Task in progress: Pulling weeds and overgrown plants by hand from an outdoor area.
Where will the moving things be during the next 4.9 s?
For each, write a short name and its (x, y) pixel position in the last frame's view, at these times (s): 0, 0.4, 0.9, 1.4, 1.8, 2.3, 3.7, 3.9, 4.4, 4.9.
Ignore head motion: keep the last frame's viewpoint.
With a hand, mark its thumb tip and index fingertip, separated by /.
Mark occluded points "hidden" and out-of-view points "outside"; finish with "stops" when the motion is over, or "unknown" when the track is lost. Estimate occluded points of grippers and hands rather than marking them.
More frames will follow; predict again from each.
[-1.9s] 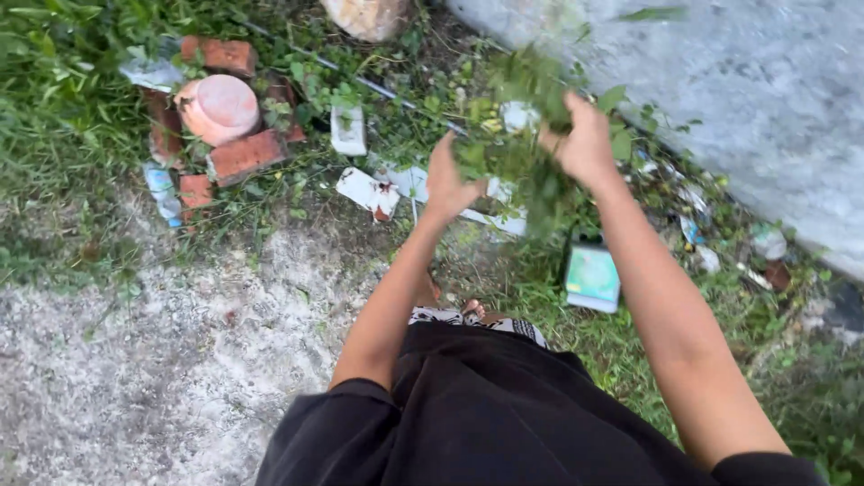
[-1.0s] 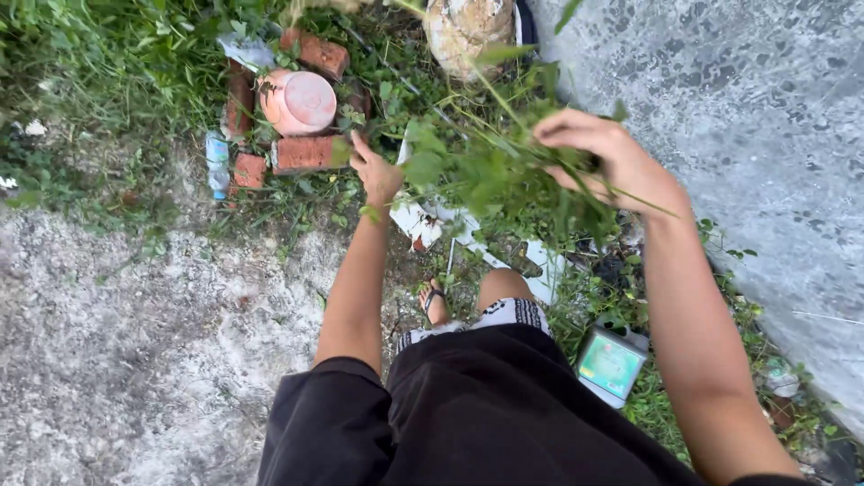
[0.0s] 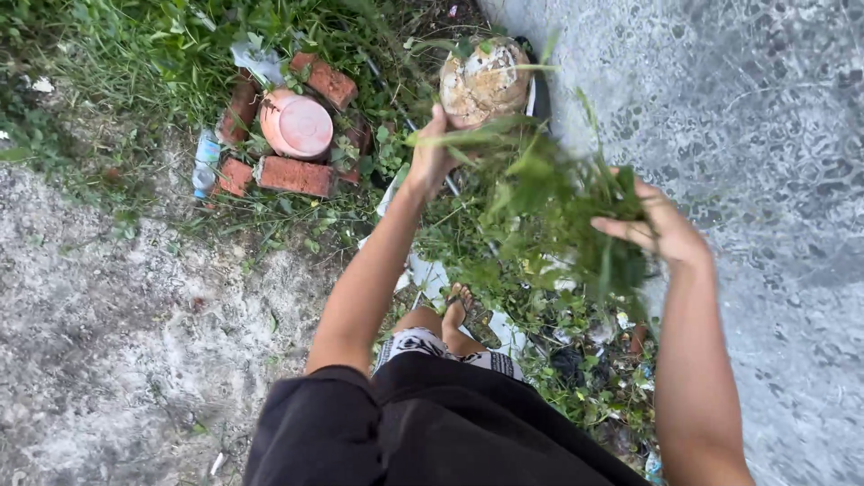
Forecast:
bunch of green weeds and long grass: (560, 209) (462, 162) (365, 119) (387, 101) (451, 158) (440, 213) (448, 264) (447, 272) (403, 357) (457, 374)
left hand: (435, 105)/(461, 125) (409, 59)/(441, 83) (283, 112)/(301, 108) (386, 148)/(397, 162) (393, 178)/(379, 155) (403, 227)/(392, 241) (441, 260)/(443, 265) (443, 272)/(445, 274) (439, 352)/(434, 354) (467, 335)/(464, 349)
right hand: (624, 181)/(604, 176) (465, 154)/(469, 131) (400, 109)/(410, 106) (383, 92)/(389, 88) (449, 151)/(457, 149) (433, 199)/(452, 188) (435, 273)/(441, 277) (433, 282)/(455, 275) (398, 361)/(395, 374) (477, 375)/(496, 380)

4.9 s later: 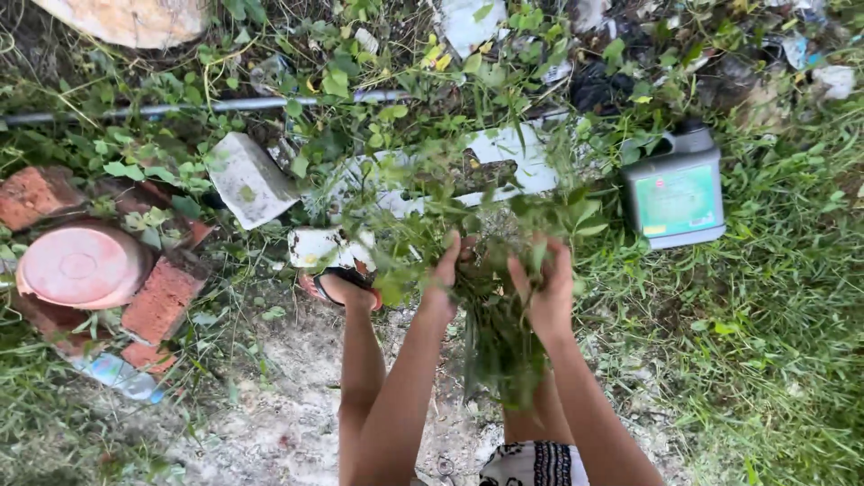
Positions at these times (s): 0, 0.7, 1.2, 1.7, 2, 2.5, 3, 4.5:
bunch of green weeds and long grass: (493, 283) (267, 300) (228, 256) (248, 236) (258, 231) (335, 246) (325, 244) (425, 213)
left hand: (455, 234)/(474, 243) (283, 299)/(278, 277) (205, 255)/(181, 244) (234, 240)/(229, 240) (244, 234)/(236, 231) (308, 232)/(309, 232) (323, 194)/(321, 188) (410, 202)/(391, 184)
right hand: (510, 265)/(536, 239) (242, 288)/(250, 236) (334, 154)/(368, 145) (324, 158)/(345, 161) (335, 189)/(336, 194) (391, 194)/(402, 207) (324, 253)/(329, 260) (513, 133)/(504, 149)

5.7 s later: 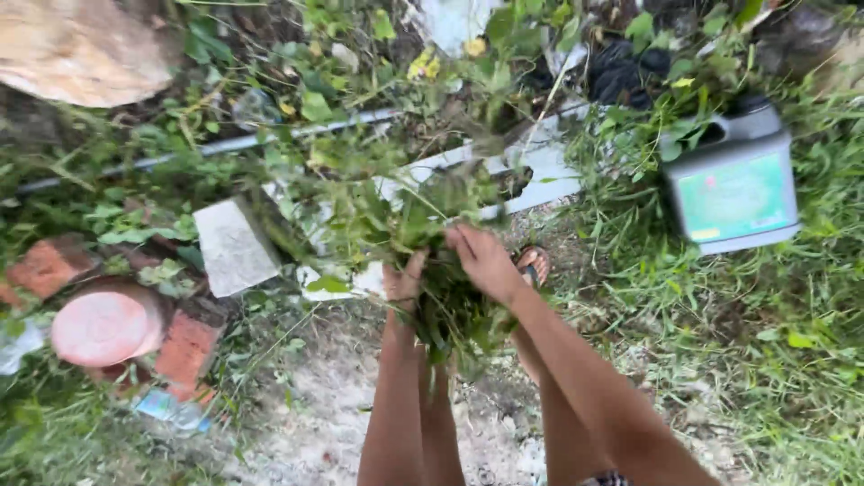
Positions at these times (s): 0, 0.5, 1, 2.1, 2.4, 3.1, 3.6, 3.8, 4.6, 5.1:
bunch of green weeds and long grass: (435, 270) (433, 385) outside outside outside outside outside outside outside outside
left hand: (417, 248)/(421, 234) (434, 339)/(416, 313) outside outside outside outside outside outside outside outside
right hand: (454, 238)/(451, 238) (439, 453)/(449, 376) outside outside outside outside outside outside outside outside

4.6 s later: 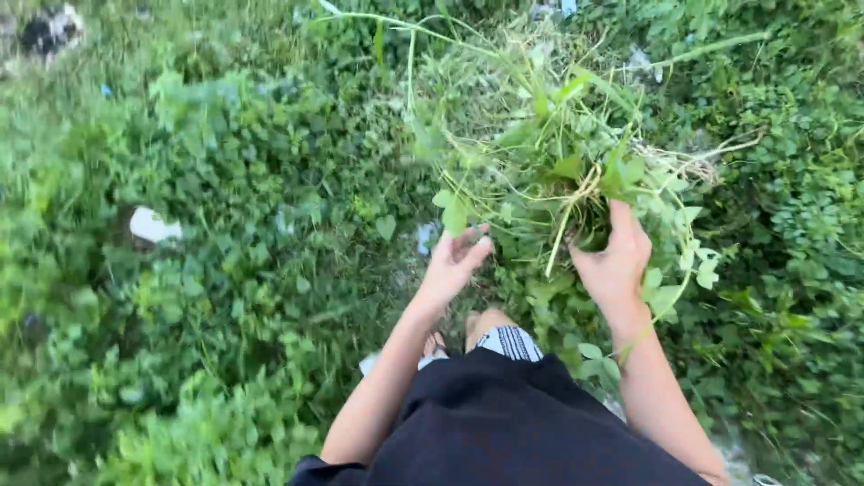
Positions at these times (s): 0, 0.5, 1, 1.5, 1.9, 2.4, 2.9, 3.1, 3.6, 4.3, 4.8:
bunch of green weeds and long grass: (567, 175) outside hidden hidden hidden hidden hidden hidden hidden hidden hidden
left hand: (482, 245)/(471, 221) (453, 106)/(447, 98) (429, 79)/(437, 86) (535, 189)/(544, 254) outside outside outside outside outside outside outside
right hand: (571, 234)/(605, 200) (504, 43)/outside (515, 52)/(530, 39) (539, 259)/(579, 267) outside outside outside outside outside outside outside

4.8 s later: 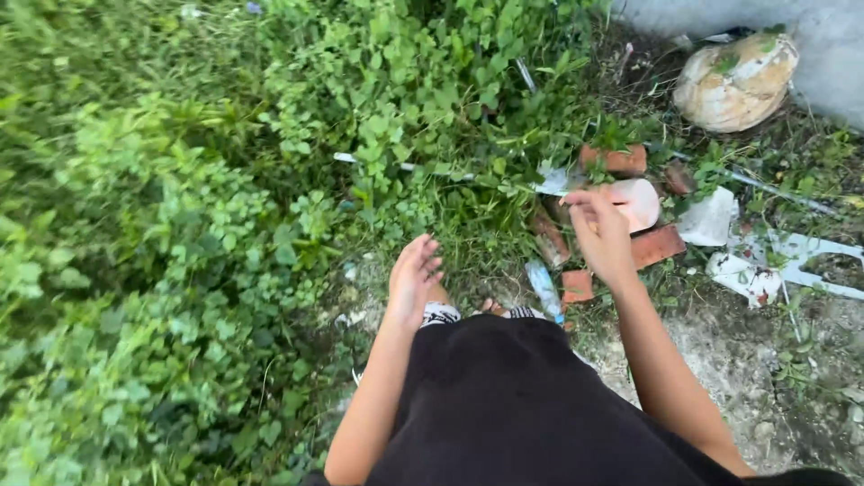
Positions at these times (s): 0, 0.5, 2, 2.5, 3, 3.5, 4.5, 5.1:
bunch of leafy green weeds: (473, 223) (473, 223) (488, 234) (482, 232) (482, 228) (483, 228) (477, 253) (480, 230)
left hand: (418, 248)/(428, 238) (431, 167)/(437, 169) (487, 224)/(481, 227) (492, 225)/(492, 224) (490, 221)/(490, 220) (490, 222)/(492, 221) (477, 268)/(469, 269) (473, 234)/(478, 228)
right hand: (575, 211)/(571, 201) (551, 183)/(553, 178) (501, 197)/(504, 214) (496, 227)/(504, 232) (498, 219)/(501, 229) (496, 221)/(500, 231) (480, 256)/(477, 268) (498, 224)/(506, 235)

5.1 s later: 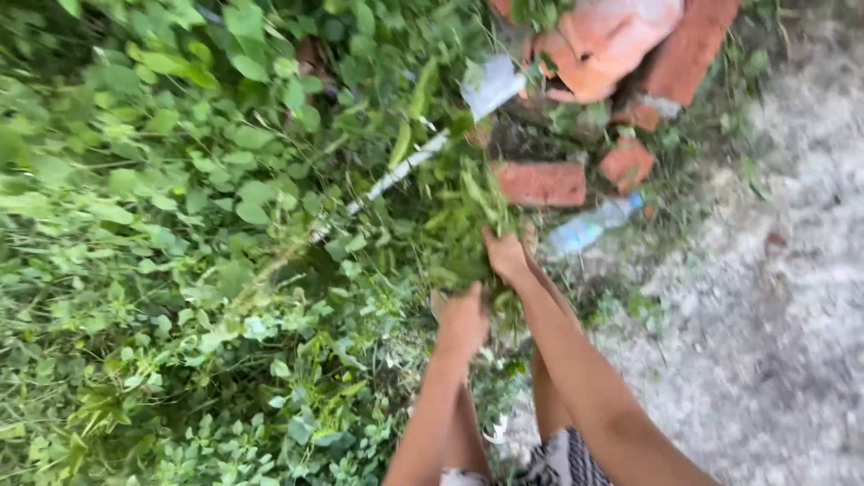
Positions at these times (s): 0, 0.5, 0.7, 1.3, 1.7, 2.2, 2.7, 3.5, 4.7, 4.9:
bunch of leafy green weeds: (470, 250) (467, 286) (477, 281) (462, 333) (459, 337) (453, 338) (455, 302) (470, 300) (406, 300) (404, 295)
left hand: (482, 313)/(478, 290) (470, 243)/(461, 254) (484, 242)/(479, 253) (441, 297)/(450, 307) (447, 324)/(459, 324) (444, 330)/(452, 325) (432, 278)/(436, 283) (476, 288)/(471, 290) (423, 303)/(420, 297) (426, 300)/(425, 296)
right hand: (484, 227)/(503, 221) (475, 273)/(482, 273) (474, 287)/(482, 283) (465, 355)/(470, 333) (464, 216)/(472, 215) (477, 216)/(475, 206) (478, 239)/(478, 237) (476, 322)/(476, 306) (411, 267)/(411, 272) (415, 248)/(410, 253)

